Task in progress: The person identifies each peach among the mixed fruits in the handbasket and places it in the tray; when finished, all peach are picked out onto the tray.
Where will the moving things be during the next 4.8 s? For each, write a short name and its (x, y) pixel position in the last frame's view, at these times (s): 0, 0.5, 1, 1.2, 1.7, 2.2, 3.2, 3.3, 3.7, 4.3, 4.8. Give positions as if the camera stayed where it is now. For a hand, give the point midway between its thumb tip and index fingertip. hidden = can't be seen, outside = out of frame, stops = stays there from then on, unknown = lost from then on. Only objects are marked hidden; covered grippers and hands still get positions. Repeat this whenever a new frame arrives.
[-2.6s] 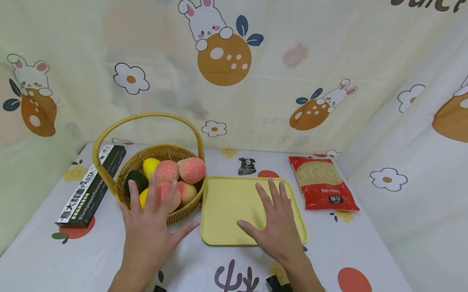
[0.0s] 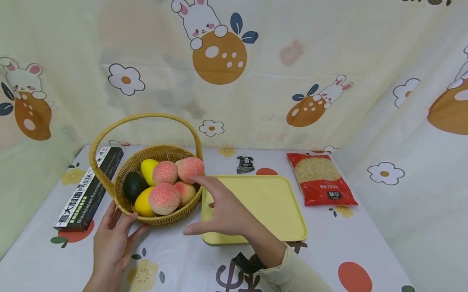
pink speckled peach: (164, 199) (163, 199) (160, 199) (162, 199) (168, 198) (184, 200) (229, 190) (231, 189) (226, 185) (220, 183) (221, 185)
right hand: (196, 202) (167, 201) (164, 199) (166, 198) (172, 196) (189, 199) (233, 187) (235, 186) (230, 181) (222, 179) (224, 182)

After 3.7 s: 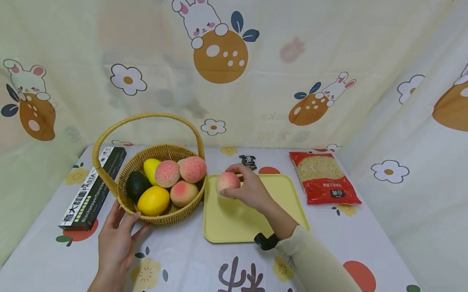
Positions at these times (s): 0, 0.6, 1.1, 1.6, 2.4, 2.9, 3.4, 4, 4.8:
pink speckled peach: (228, 184) (222, 182) (223, 184) (222, 188) (221, 193) stops
right hand: (232, 180) (224, 179) (226, 181) (226, 186) (236, 186) (226, 182) (208, 171) (196, 169) (195, 171)

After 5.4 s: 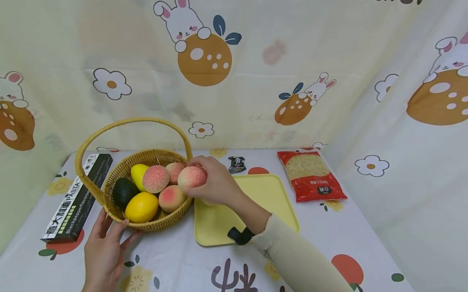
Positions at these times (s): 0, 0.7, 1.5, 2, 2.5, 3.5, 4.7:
pink speckled peach: (192, 180) (237, 186) (254, 187) (236, 184) (232, 185) (234, 188) (234, 188)
right hand: (197, 178) (239, 183) (256, 184) (240, 181) (237, 182) (250, 185) (194, 179)

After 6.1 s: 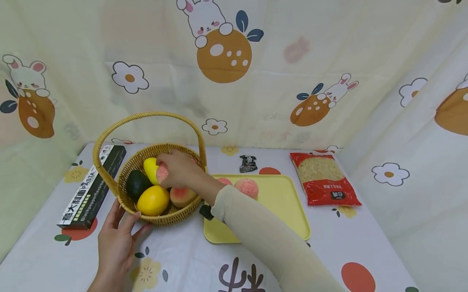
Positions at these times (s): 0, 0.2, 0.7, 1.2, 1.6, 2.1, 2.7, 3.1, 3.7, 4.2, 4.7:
pink speckled peach: (165, 174) (168, 174) (187, 179) (211, 186) (229, 194) (246, 210) (232, 222) (226, 222) (218, 226) stops
right hand: (170, 173) (173, 174) (191, 177) (216, 184) (236, 190) (250, 204) (233, 219) (228, 218) (226, 221) (236, 213) (249, 198)

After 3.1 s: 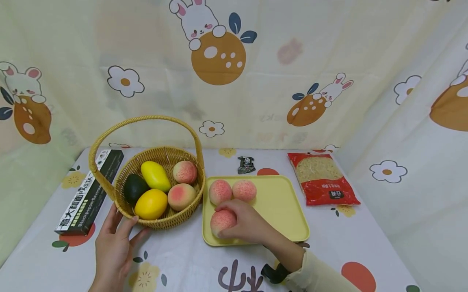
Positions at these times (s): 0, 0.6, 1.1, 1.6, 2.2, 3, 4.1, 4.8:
pink speckled peach: (224, 224) (215, 228) stops
smooth yellow peach with red blush: (181, 197) (181, 197) (181, 197) (181, 197) (181, 197) (178, 199) (178, 193) (190, 191)
right hand: (226, 220) (224, 223) (234, 214) (246, 199) (196, 199) (179, 198) (181, 191) (195, 184)

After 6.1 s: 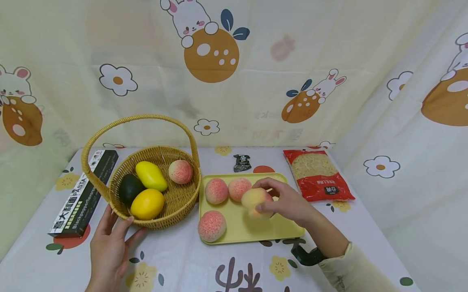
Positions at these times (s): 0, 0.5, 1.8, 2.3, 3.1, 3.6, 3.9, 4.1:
smooth yellow peach with red blush: (257, 204) (244, 221) (235, 227) stops
pink and cream peach: (181, 172) (181, 172) (181, 172) (181, 172) (169, 172) (171, 175) stops
right hand: (261, 197) (245, 216) (252, 185) (218, 171) (178, 173) (182, 176) (180, 174) (181, 178)

